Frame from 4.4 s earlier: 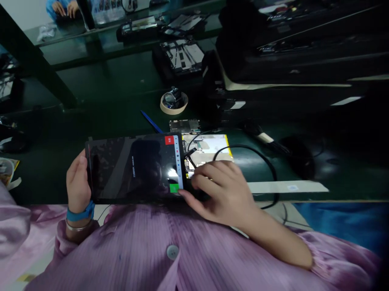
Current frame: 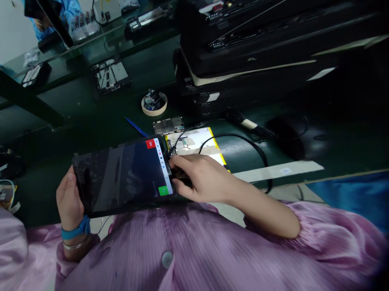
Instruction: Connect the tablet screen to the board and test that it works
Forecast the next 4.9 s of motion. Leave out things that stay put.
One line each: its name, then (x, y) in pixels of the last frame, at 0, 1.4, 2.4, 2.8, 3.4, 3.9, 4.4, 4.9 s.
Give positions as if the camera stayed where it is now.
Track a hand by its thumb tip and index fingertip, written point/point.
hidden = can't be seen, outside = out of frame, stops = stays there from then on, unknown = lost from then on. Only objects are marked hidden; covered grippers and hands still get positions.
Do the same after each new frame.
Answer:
black tablet screen assembly: (123, 177) (119, 179) (109, 177) (110, 179) (80, 207) (74, 202) (83, 187) (85, 183)
blue pen: (137, 128) (137, 128) (137, 128) (137, 128) (137, 128) (130, 125) (182, 154) (188, 175)
left hand: (71, 172)/(75, 163) (72, 173)/(73, 165) (70, 173)/(64, 166) (70, 172)/(64, 165) unknown
right hand: (173, 177)/(173, 173) (176, 157)/(176, 159) (168, 152)/(171, 147) (173, 149)/(168, 142) (157, 155)/(147, 153) (130, 122)/(123, 119) (149, 159)/(153, 161) (150, 173)/(153, 176)

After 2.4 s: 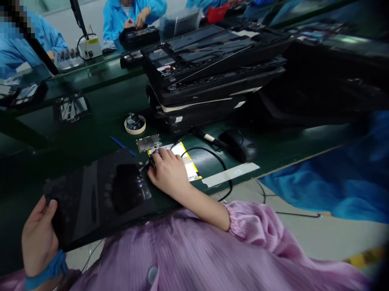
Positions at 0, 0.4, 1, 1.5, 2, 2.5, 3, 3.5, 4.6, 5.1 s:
black tablet screen assembly: (99, 196) (100, 198) (66, 231) (42, 245) (63, 214) (67, 207) (71, 201) (81, 204) (71, 117) (48, 111)
black tablet screen assembly: hidden hidden hidden (124, 98) (124, 98) (124, 98) (124, 98) (124, 98) (124, 98) (110, 92)
blue pen: (123, 146) (123, 146) (123, 146) (116, 144) (156, 171) (159, 188) (155, 191) (154, 174) (134, 159) (134, 159)
right hand: (152, 166)/(154, 162) (156, 163)/(152, 157) (142, 170)/(134, 169) (116, 141)/(110, 138) (136, 173)/(140, 175) (138, 187)/(141, 189) (138, 187)/(142, 192) (146, 162)/(141, 159) (128, 128)/(125, 119) unknown

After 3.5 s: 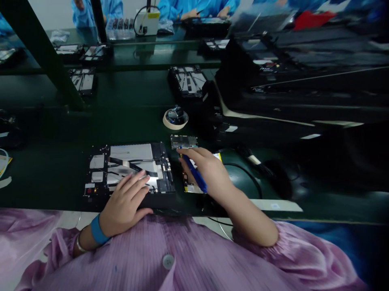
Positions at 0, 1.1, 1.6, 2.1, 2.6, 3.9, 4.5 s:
black tablet screen assembly: (129, 173) (120, 84) (108, 69) stops
black tablet screen assembly: (189, 82) (189, 82) (180, 68) (171, 54) (137, 178) (132, 204) (108, 179)
blue pen: (193, 171) (170, 143) stops
left hand: (153, 207)/(150, 190) (131, 105)/(127, 97) (145, 115)/(141, 103) (134, 138)/(134, 128) (72, 161)/(79, 153) unknown
right hand: (182, 156)/(175, 152) (167, 116)/(167, 106) unknown

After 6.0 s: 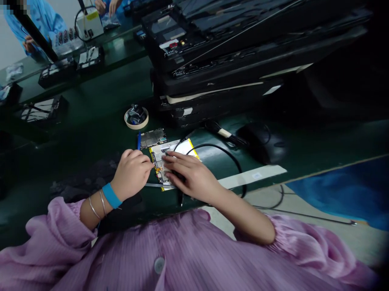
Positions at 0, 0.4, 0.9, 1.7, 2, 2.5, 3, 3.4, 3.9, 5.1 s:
left hand: (150, 166)/(152, 172) (152, 166)/(152, 172) (147, 166)/(154, 160) (176, 179)/(174, 183) (172, 177)/(174, 178) (157, 167)/(160, 167) (158, 168)/(161, 171) (163, 177)/(161, 175) (153, 198)/(152, 173) (48, 214)/(46, 196)
right hand: (168, 171)/(162, 170) (167, 173)/(161, 168) (167, 173)/(154, 167) (183, 177)/(187, 186) (178, 174)/(181, 182) (171, 173)/(163, 168) (172, 173)/(163, 168) (171, 174)/(163, 171) (172, 154)/(167, 147) (117, 206)/(109, 192)

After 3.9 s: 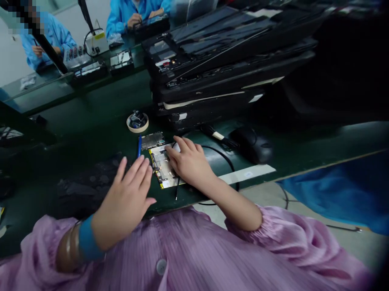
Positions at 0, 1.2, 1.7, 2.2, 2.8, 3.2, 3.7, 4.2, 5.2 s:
black tablet screen assembly: (100, 188) (104, 189) (107, 190) (108, 191) (111, 188) (109, 190) (106, 191) (106, 191) (103, 187)
left hand: (152, 191)/(151, 169) (56, 208)/(54, 191) (66, 207)/(55, 190) (61, 218)/(57, 193) (60, 214)/(57, 197) (63, 211)/(56, 196) (62, 208)/(54, 196) (58, 208)/(54, 196) (95, 206)/(98, 190)
right hand: (170, 155)/(166, 148) (120, 199)/(113, 187) (135, 200)/(140, 205) (143, 198)/(143, 194) (101, 243)/(100, 234) (163, 163)/(160, 161) (172, 157)/(165, 151) stops

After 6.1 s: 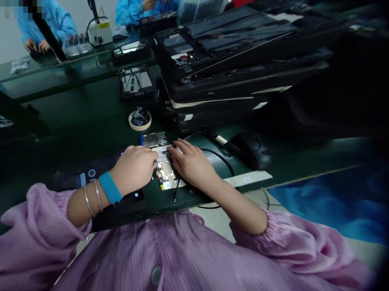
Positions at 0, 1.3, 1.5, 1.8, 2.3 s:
left hand: (150, 162)/(154, 164) (157, 162)/(160, 164) (152, 161)/(153, 169) stops
right hand: (173, 155)/(167, 149) (162, 154)/(168, 163) (168, 157)/(171, 162) (168, 161)/(165, 162) (169, 166)/(163, 165)

